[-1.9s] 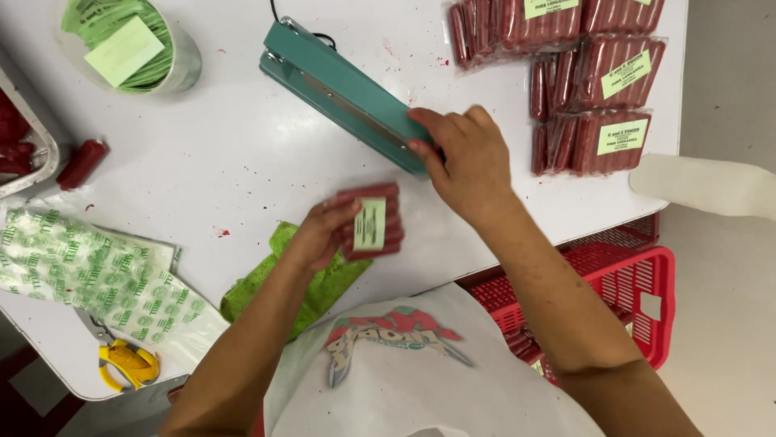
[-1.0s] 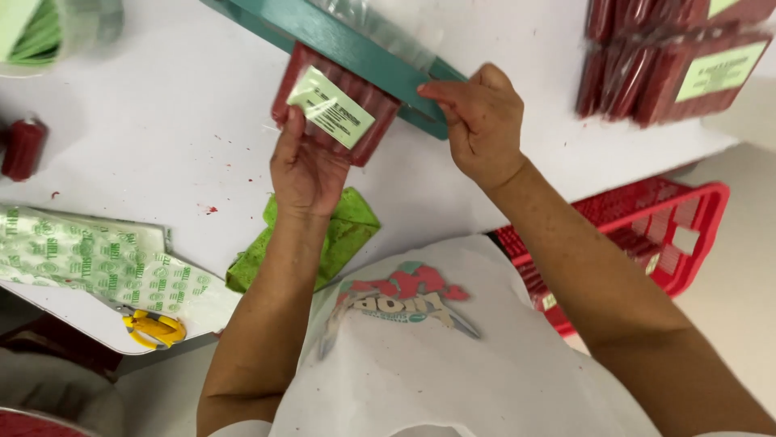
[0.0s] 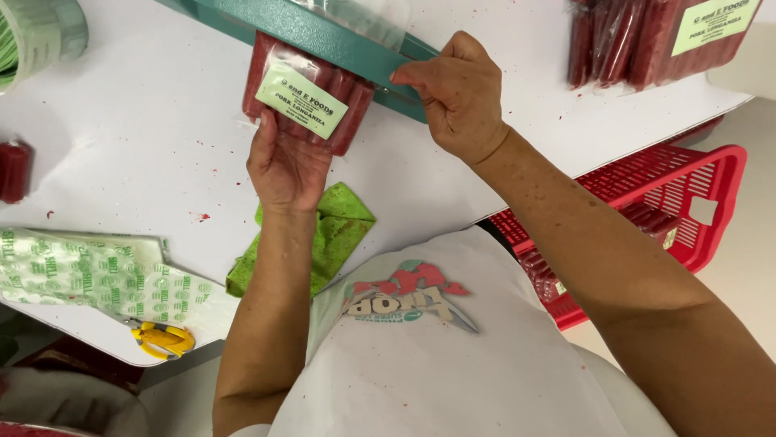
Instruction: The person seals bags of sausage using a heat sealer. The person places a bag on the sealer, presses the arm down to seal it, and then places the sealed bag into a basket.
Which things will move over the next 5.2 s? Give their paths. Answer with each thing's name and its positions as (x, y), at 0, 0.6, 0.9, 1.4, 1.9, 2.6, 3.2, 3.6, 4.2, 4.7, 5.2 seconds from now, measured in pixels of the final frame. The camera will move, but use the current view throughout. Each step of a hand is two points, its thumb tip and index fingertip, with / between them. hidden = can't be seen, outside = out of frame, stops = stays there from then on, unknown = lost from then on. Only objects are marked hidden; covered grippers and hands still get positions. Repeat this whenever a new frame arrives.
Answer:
teal heat sealer: (309, 39) (317, 65) (304, 31) (304, 31) (304, 31) (291, 27) (293, 30) (295, 24) (299, 19) (293, 17) (314, 31)
labeled bag of red sausages: (307, 97) (325, 169) (366, 216) (406, 177) (406, 177) (406, 177) (406, 177) (406, 177) (406, 177) (406, 177) hidden
labeled bag of red sausages: (701, 34) (701, 34) (701, 34) (704, 30) (578, 178) (371, 137) (312, 96) (313, 94) (313, 99) (311, 94) (353, 225)
left hand: (270, 114)/(289, 81) (322, 215)/(313, 156) (362, 231)/(368, 198) (416, 207)/(402, 162) (563, 164)/(582, 143) (360, 120)/(360, 95) (273, 98)/(277, 95) (278, 89)/(283, 81) (276, 93)/(283, 75) (277, 115)/(284, 80) (343, 237)/(341, 184)
right hand: (422, 70)/(396, 80) (443, 211)/(438, 111) (400, 247)/(393, 193) (710, 52)/outside (647, 230)/(652, 174) (399, 112)/(401, 76) (410, 77)/(407, 78) (408, 68)/(405, 77) (409, 70)/(404, 75) (418, 67)/(403, 75) (414, 252)/(400, 173)

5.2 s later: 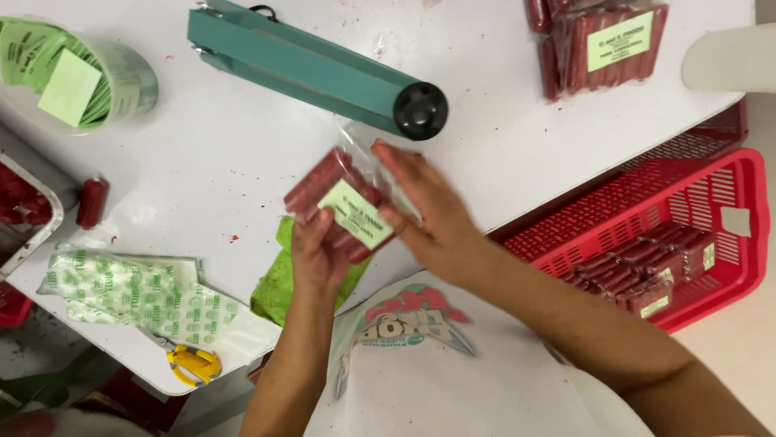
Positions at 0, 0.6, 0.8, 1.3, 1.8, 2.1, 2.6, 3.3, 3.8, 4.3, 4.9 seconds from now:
teal heat sealer: (313, 70) (313, 70) (313, 70) (313, 70) (313, 70) (313, 70) (288, 62) (307, 71) (297, 61) (296, 60) (315, 67)
labeled bag of red sausages: (343, 206) (415, 191) (414, 193) (408, 186) stops
labeled bag of red sausages: (615, 46) (615, 46) (615, 46) (575, 101) (443, 241) (382, 210) (306, 114) (310, 113) (309, 113) (309, 116) (387, 224)
left hand: (333, 213)/(333, 174) (412, 186)/(397, 180) (412, 189)/(381, 198) (515, 179)/(503, 146) (432, 205)/(453, 204) (376, 193)/(381, 181) (274, 111)/(290, 103) (274, 103)/(292, 92) (273, 112)/(290, 94) (299, 123)/(293, 103) (388, 211)/(382, 203)
right hand: (382, 205)/(372, 148) (530, 196)/(537, 180) (598, 103)/(661, 13) (550, 140)/(611, 56) (482, 210)/(471, 138) (493, 119)/(514, 52) (360, 74)/(351, 64) (397, 59)/(383, 63) (396, 57)/(382, 65) (383, 61)/(377, 72) (425, 262)/(424, 211)

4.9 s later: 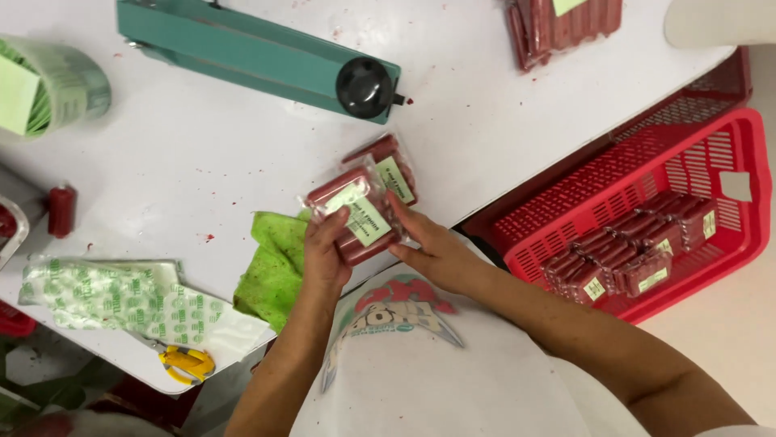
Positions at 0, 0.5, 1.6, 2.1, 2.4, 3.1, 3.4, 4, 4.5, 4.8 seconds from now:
teal heat sealer: (261, 57) (261, 57) (261, 57) (248, 49) (216, 53) (253, 61) (269, 71) (256, 58) (252, 49) (249, 55)
labeled bag of red sausages: (354, 215) (382, 182) (366, 178) stops
labeled bag of red sausages: (577, 18) outside (394, 217) (346, 164) (326, 151) (275, 116) (275, 113) (276, 112) (277, 110) (270, 106)
left hand: (351, 201)/(348, 193) (364, 184)/(343, 203) (388, 228)/(382, 172) (321, 157)/(325, 134) (344, 103)/(356, 108) (235, 121)/(237, 107) (238, 116)/(238, 103) (231, 114)/(235, 94) (236, 135)/(241, 109) (244, 127)/(249, 104)
right hand: (391, 252)/(388, 199) (564, 24)/outside (420, 184)/(382, 184) (308, 104)/(285, 55) (226, 92)/(210, 51) (300, 61)/(306, 75) (328, 53)/(330, 63) (335, 54)/(339, 68) stops

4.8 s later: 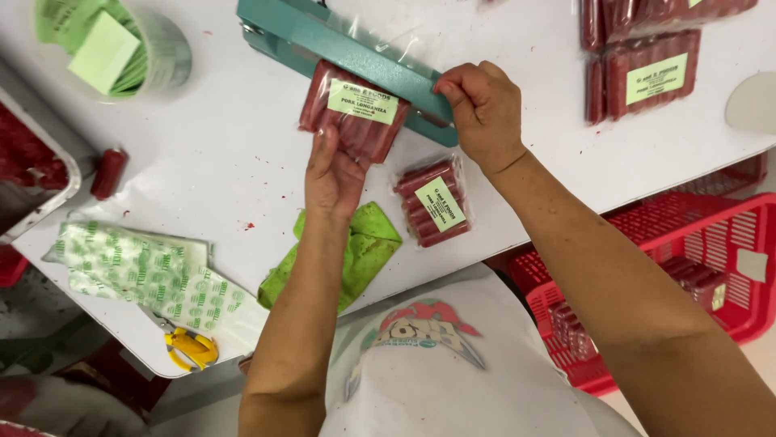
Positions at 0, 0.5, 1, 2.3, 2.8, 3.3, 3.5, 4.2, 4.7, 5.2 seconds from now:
teal heat sealer: (346, 61) (361, 66) (361, 66) (357, 70) (352, 64) (363, 77) (360, 86) (346, 81) (335, 68) (333, 58)
labeled bag of red sausages: (354, 113) (395, 231) (434, 209) (441, 207) (441, 207) (441, 207) (441, 207) (441, 207) (441, 207) hidden
labeled bag of red sausages: (652, 75) (652, 75) (652, 75) (396, 243) (372, 121) (367, 133) (361, 134) (354, 133) (347, 123) (391, 233)
left hand: (334, 129)/(336, 107) (395, 251)/(387, 211) (436, 227)/(417, 233) (395, 232)/(395, 213) (338, 122)/(343, 106) (325, 131)/(329, 120) (319, 118)/(326, 105) (318, 119)/(330, 104) (326, 126)/(324, 110) (392, 247)/(390, 215)
right hand: (446, 81)/(438, 90) (429, 244)/(435, 197) (468, 228)/(478, 189) (466, 147)/(475, 96) (410, 135)/(418, 128) (428, 106)/(433, 103) (429, 104)/(434, 108) (432, 101)/(437, 108) (431, 100)/(435, 107) (435, 243)/(444, 179)

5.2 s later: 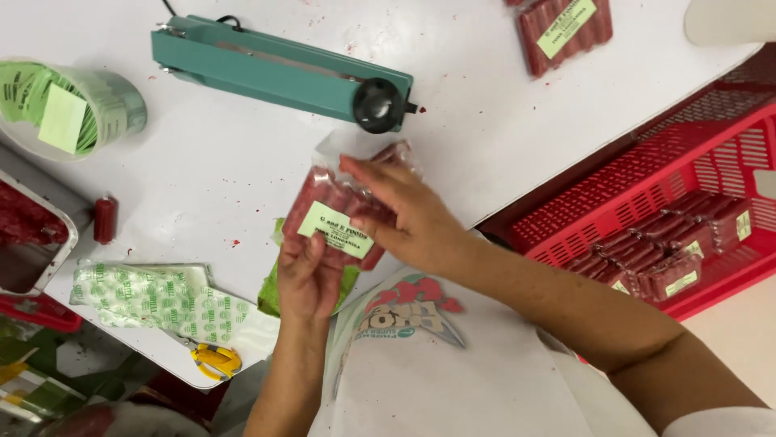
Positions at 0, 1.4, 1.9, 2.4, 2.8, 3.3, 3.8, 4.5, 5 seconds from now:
labeled bag of red sausages: (339, 221) (424, 240) (596, 291) (610, 312) (611, 303) (603, 310) (597, 301) (612, 305) (607, 304)
left hand: (317, 234)/(316, 205) (408, 200)/(393, 177) (599, 285)/(590, 247) (590, 318)/(603, 305) (585, 301)/(573, 256) (596, 294)/(568, 284) (593, 276)/(569, 268) (612, 313)/(584, 273) (609, 298)/(577, 284)
right hand: (353, 223)/(344, 161) (446, 210)/(438, 183) (599, 283)/(572, 268) (597, 340)/(606, 335) (578, 306)/(607, 299) (585, 317)/(607, 309) (575, 301)/(593, 291) (591, 312)/(619, 313) (592, 308)/(619, 304)

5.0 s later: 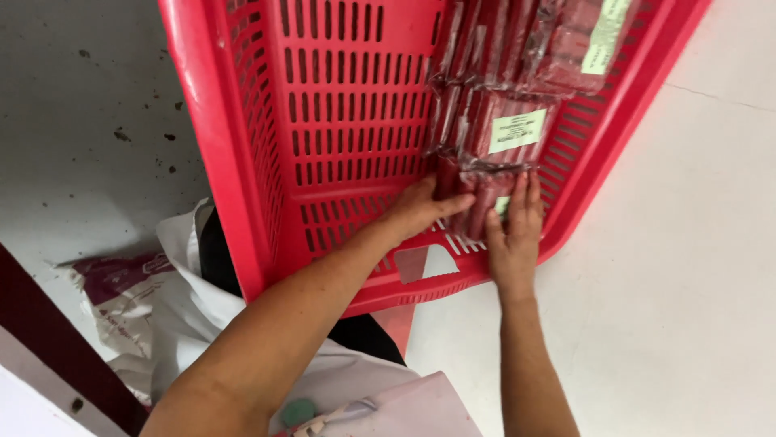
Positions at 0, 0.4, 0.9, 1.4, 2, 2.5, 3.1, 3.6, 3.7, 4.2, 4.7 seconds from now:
labeled bag of red sausages: (497, 203) (493, 199) (495, 200) (487, 198) (489, 195) (487, 200) (495, 203) (460, 327) (460, 327) (460, 327) hidden
left hand: (487, 201)/(451, 178) (436, 124)/(423, 168) (441, 109)/(441, 130) (479, 221)/(419, 162) (462, 227)/(425, 177) (450, 182)/(448, 177) (426, 207)/(425, 214) outside outside outside outside
right hand: (490, 210)/(522, 173) (475, 209)/(505, 170) (477, 210)/(501, 173) (488, 185)/(512, 155) (480, 215)/(494, 199) (464, 221)/(476, 215) (480, 219)/(494, 218) (397, 282)/(398, 248) (252, 376)/(225, 347) unknown

